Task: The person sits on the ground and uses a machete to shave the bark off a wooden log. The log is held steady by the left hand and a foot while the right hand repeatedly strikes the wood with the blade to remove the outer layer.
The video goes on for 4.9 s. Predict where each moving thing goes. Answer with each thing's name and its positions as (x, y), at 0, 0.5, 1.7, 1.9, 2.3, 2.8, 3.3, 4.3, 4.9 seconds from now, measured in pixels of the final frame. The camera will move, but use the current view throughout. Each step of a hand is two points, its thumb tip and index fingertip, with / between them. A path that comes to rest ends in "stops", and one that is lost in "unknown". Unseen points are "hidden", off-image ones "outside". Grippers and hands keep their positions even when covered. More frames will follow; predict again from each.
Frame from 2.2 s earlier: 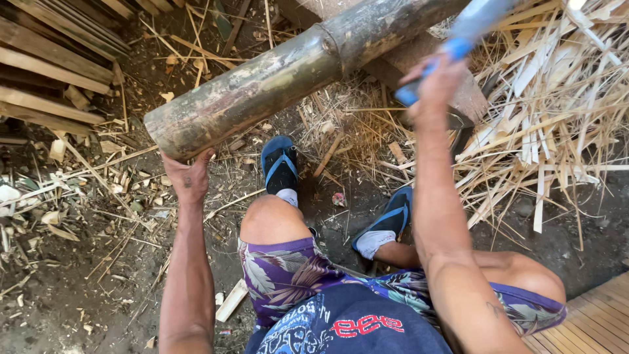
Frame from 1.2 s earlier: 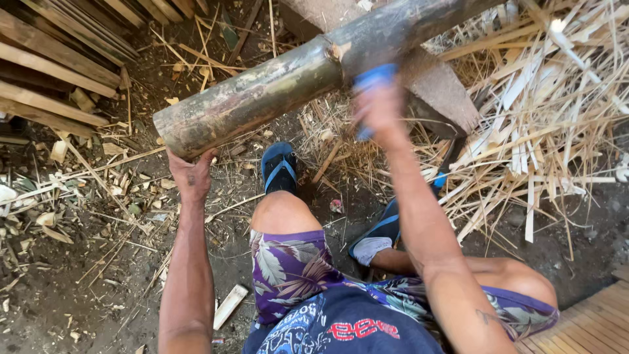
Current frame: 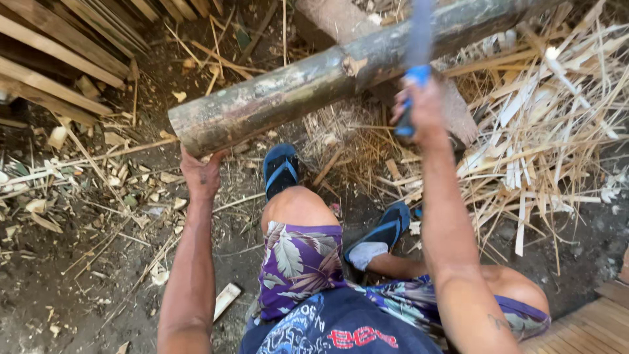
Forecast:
thick bamboo log: (339, 73) (341, 76) (350, 78) (351, 86) (345, 92) (344, 88) (344, 93) (345, 90) (346, 77)
blue-handled machete: (420, 49) (365, 65) (345, 71) (421, 83) (319, 131) (349, 101) (319, 127) (409, 88) (370, 106)
left hand: (227, 147)/(203, 131) (232, 149)/(199, 132) (206, 153)/(189, 149) (243, 160)/(207, 106) (255, 167)/(222, 106) (257, 167)/(225, 107) (257, 165)/(226, 110) (252, 156)/(223, 104) (246, 138)/(226, 91)
right hand: (408, 81)/(409, 85) (368, 99)/(368, 101) (377, 132)/(385, 118) (425, 139)/(441, 135) (362, 156)/(379, 155) (373, 157)/(387, 157) (357, 171)/(376, 167) (399, 129)/(409, 136) (385, 149)/(400, 151)

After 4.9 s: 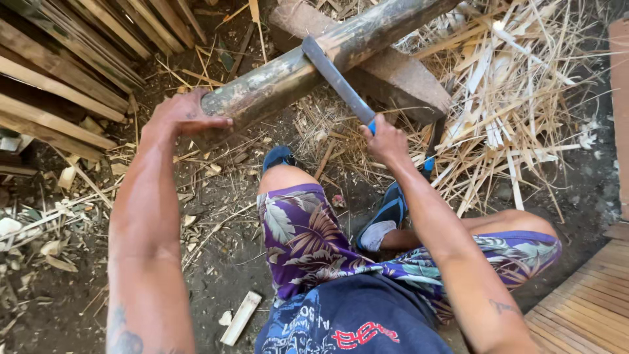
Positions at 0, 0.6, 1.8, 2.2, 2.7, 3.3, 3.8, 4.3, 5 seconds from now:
blue-handled machete: (342, 87) (388, 62) (382, 58) (344, 78) (338, 71) (308, 104) (365, 57) (412, 50) (342, 68)
left hand: (232, 127)/(209, 90) (242, 142)/(215, 96) (248, 148)/(217, 103) (247, 142)/(215, 89) (249, 144)/(217, 93) (256, 145)/(223, 96) (257, 147)/(227, 101) (251, 139)/(227, 96) (258, 141)/(225, 94)
right hand: (362, 123)/(377, 124) (397, 110)/(411, 106) (386, 90)/(399, 100) (366, 116)/(381, 110) (356, 110)/(373, 112) (347, 128)/(362, 127) (375, 88)/(394, 96) (414, 88)/(426, 97) (354, 110)/(374, 110)

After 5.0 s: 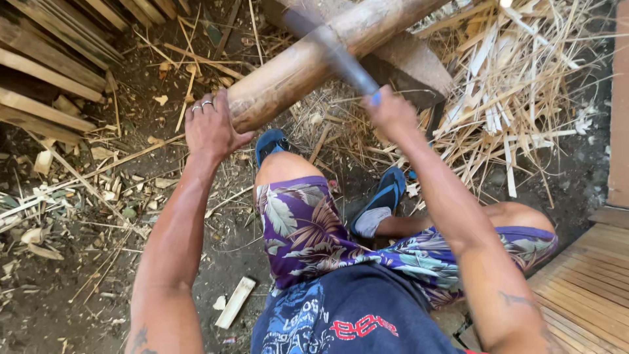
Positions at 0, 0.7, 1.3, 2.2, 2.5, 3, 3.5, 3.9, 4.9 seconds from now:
thick bamboo log: (314, 59) (315, 53) (310, 56) (327, 63) (328, 63) (336, 64) (334, 67) (330, 71) (331, 72)
blue-handled machete: (342, 61) (303, 95) (397, 41) (317, 97) (330, 78) (355, 69) (319, 115) (313, 112) (392, 69)
left hand: (254, 140)/(217, 90) (251, 135)/(217, 87) (250, 134)/(215, 88) (254, 149)/(223, 97) (253, 149)/(224, 98) (259, 151)/(230, 101) (259, 148)/(230, 99) (257, 151)/(232, 104) (241, 119)/(235, 117)
right hand: (355, 107)/(375, 107) (347, 119)/(365, 114) (399, 78)/(411, 89) (348, 136)/(366, 132) (356, 119)/(372, 119) (367, 108)/(386, 111) (361, 137)/(381, 126) (354, 136)/(374, 133) (399, 113)/(415, 117)

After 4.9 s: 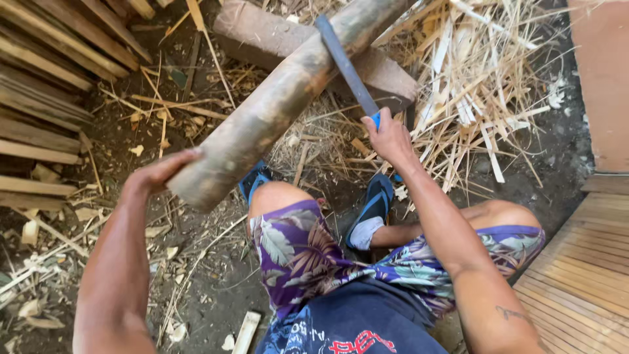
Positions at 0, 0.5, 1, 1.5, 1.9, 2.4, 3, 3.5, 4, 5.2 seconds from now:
thick bamboo log: (290, 90) (294, 105) (268, 74) (258, 67) (259, 67) (256, 69) (279, 100) (296, 85) (284, 89) (279, 84)
blue-handled machete: (351, 77) (347, 69) (313, 63) (297, 70) (297, 74) (404, 51) (312, 95) (338, 77) (393, 56) (282, 127)
left hand: (205, 152)/(203, 149) (212, 157)/(203, 139) (216, 170)/(167, 118) (206, 151)/(159, 106) (207, 154)/(162, 116) (166, 127)/(126, 126) (214, 171)/(164, 144) (240, 174)/(197, 135) (236, 177)/(194, 125) (227, 167)/(187, 122)
right hand: (365, 119)/(382, 120) (352, 119)/(368, 114) (333, 105)/(349, 100) (318, 111)/(334, 112) (323, 114)/(339, 117) (406, 95)/(412, 104) (340, 130)/(356, 126) (346, 118)/(363, 119) (399, 94)/(410, 99) (326, 139)/(341, 132)

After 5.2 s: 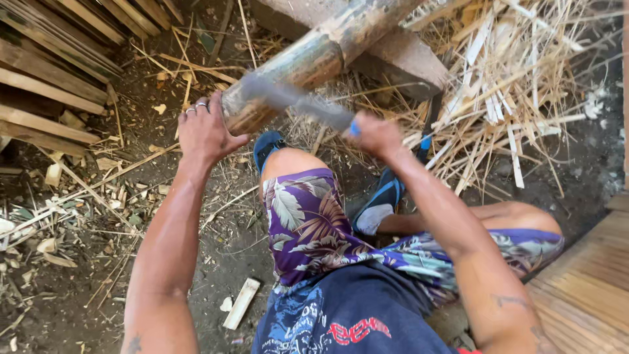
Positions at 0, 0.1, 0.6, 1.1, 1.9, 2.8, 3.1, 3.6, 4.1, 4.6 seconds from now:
thick bamboo log: (310, 61) (311, 61) (312, 57) (303, 57) (324, 64) (317, 70) (315, 63) (308, 68) (318, 66) (343, 50)
blue-handled machete: (307, 106) (358, 53) (411, 48) (329, 63) (314, 92) (347, 70) (337, 68) (398, 52) (416, 46) (415, 64)
left hand: (248, 141)/(214, 91) (250, 141)/(214, 92) (248, 132)/(215, 89) (243, 129)/(210, 85) (265, 145)/(229, 96) (264, 144)/(231, 99) (262, 141)/(227, 95) (256, 141)/(225, 103) (256, 136)/(229, 98) (363, 76)/(350, 3)
right hand: (350, 123)/(366, 118) (364, 96)/(378, 100) (408, 90)/(417, 97) (350, 106)/(364, 112) (345, 130)/(364, 127) (371, 114)/(388, 115) (361, 112)/(379, 113) (395, 83)/(402, 95) (407, 71)/(411, 83) (393, 78)/(397, 83)

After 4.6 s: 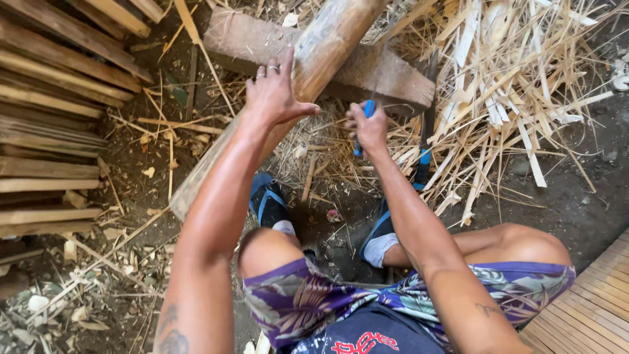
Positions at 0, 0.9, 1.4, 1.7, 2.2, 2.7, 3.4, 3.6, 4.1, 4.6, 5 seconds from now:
thick bamboo log: (290, 93) (249, 149) (213, 198) (179, 198) (209, 167) (230, 156) (236, 153) stops
blue-handled machete: (374, 87) (285, 85) (292, 99) (338, 77) (291, 75) (283, 76) (392, 4) (272, 86) (268, 84) (274, 84) (273, 82)
left hand: (317, 114)/(286, 45) (215, 215)/(201, 158) (206, 256)/(178, 194) (192, 236)/(143, 192) (203, 226)/(156, 188) (209, 227)/(169, 195) (215, 228)/(176, 197) stops
right hand: (353, 106)/(360, 108) (286, 157)/(297, 152) (309, 153)/(314, 144) (344, 125)/(348, 125) (310, 109)/(313, 106) (306, 108)/(310, 106) (370, 28)/(373, 22) (286, 121)/(291, 117) stops

